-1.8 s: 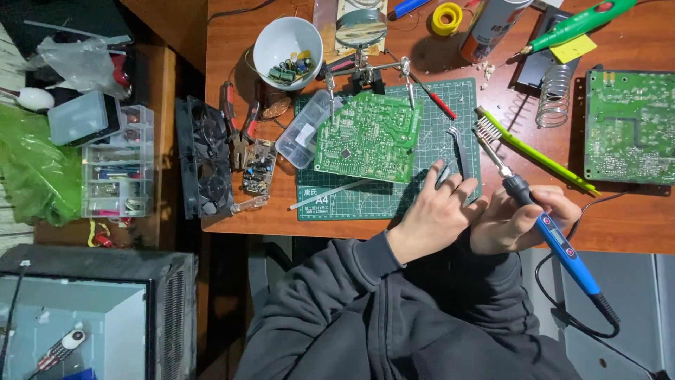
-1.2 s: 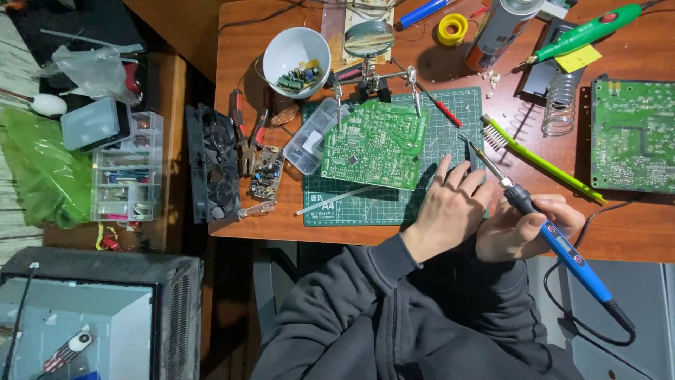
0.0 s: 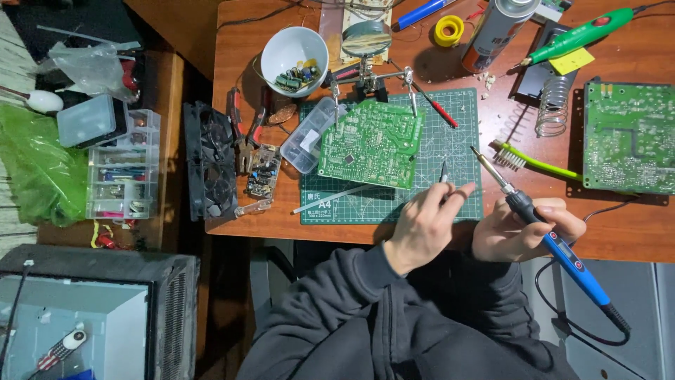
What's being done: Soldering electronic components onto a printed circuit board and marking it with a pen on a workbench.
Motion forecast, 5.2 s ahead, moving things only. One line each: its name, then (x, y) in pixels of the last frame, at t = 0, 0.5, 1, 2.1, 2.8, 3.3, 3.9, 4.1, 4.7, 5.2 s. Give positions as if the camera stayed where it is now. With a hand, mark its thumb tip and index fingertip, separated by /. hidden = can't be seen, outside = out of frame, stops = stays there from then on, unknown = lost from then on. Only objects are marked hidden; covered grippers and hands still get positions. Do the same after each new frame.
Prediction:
blue soldering iron: (550, 239) (549, 232) (546, 228) (524, 224) (519, 223) (518, 221) stops
black curved tweezers: hidden (442, 201) (450, 207) (391, 194) (390, 191) (396, 192) (393, 190) (394, 190) (392, 198) (394, 200)
left hand: (451, 197)/(470, 184) (402, 212)/(427, 201) (430, 209)/(440, 203) (365, 203)/(378, 195) (369, 201)/(381, 192) (367, 202)/(387, 192) (366, 201)/(388, 190) (365, 201)/(388, 190) (373, 206)/(384, 198) (372, 208)/(386, 198)
right hand: (544, 228)/(544, 213) (541, 217)/(541, 205) (539, 214)/(539, 203) (505, 198)/(499, 191) (493, 200)/(489, 197) (489, 198)/(487, 195) (492, 197)/(488, 193) (492, 196)/(488, 194) (491, 195)/(487, 191) (488, 193)/(485, 189)

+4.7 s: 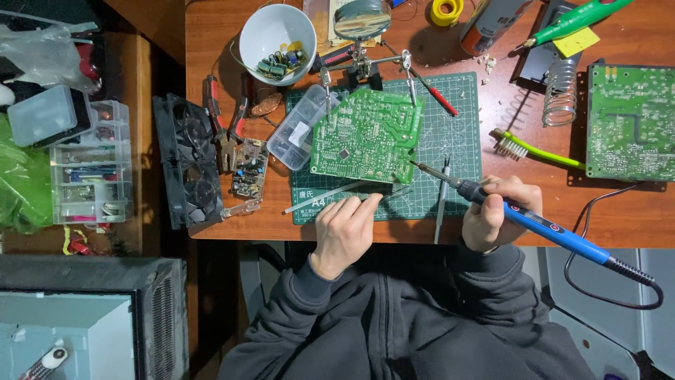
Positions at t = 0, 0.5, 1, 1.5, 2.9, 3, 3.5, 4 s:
right hand: (497, 192)/(491, 187) (494, 190)/(489, 185) (498, 193)/(493, 188) (495, 206)/(491, 202) (495, 199)/(492, 195) stops

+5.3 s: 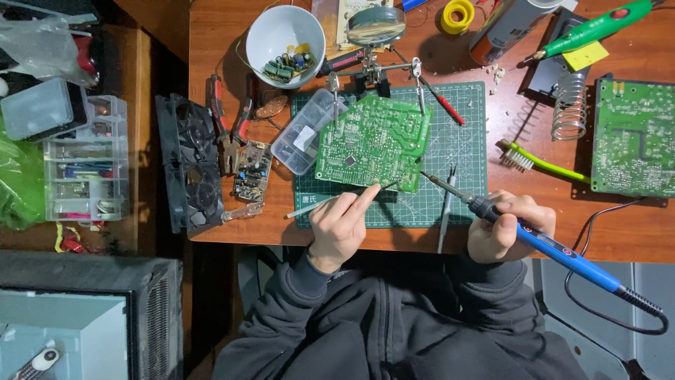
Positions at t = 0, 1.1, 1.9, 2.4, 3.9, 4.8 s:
blue soldering iron: (534, 237) (520, 232) (511, 230) (510, 230) (512, 231) (516, 232)
right hand: (510, 212)/(504, 208) (489, 205)/(486, 206) (478, 204)/(476, 204) (477, 203)/(475, 204) (477, 204)/(476, 205) (482, 205)/(481, 207)

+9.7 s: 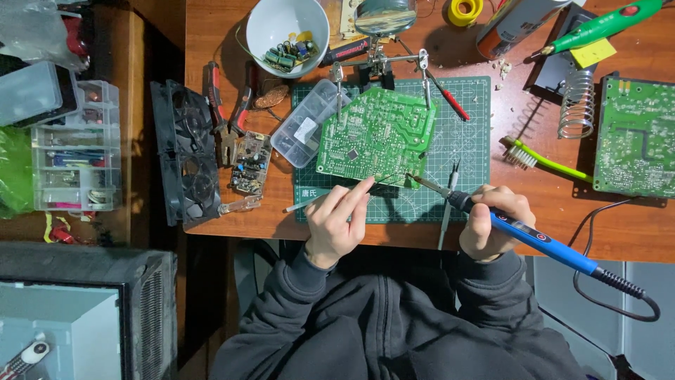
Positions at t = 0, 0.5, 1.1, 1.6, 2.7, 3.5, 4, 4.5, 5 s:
black curved tweezers: (381, 179) (381, 179) (381, 180) (381, 179) (380, 179) (384, 193) stops
left hand: (363, 193)/(374, 180) (364, 192)/(375, 180) (364, 192)/(375, 180) (364, 192)/(374, 179) (363, 192)/(373, 181) (377, 200)/(380, 191) stops

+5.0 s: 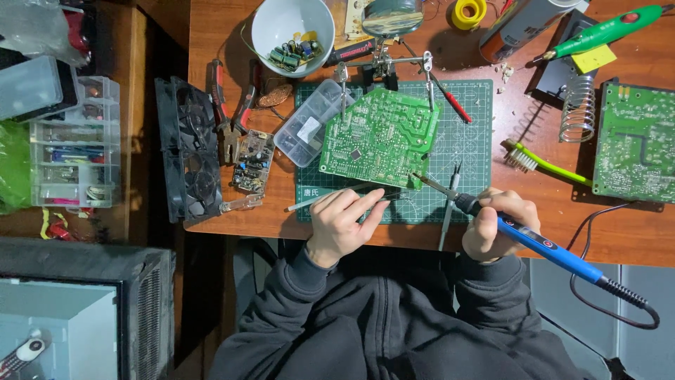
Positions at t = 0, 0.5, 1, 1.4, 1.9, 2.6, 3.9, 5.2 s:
black curved tweezers: (388, 195) (388, 196) (387, 195) (381, 179) (385, 180) (384, 187) (385, 188) (394, 194)
left hand: (384, 201)/(382, 194) (383, 201)/(382, 193) (383, 201)/(382, 193) (368, 191)/(377, 179) (367, 191)/(381, 182) (362, 197)/(381, 188) (370, 197)/(383, 187) (379, 201)/(389, 190)

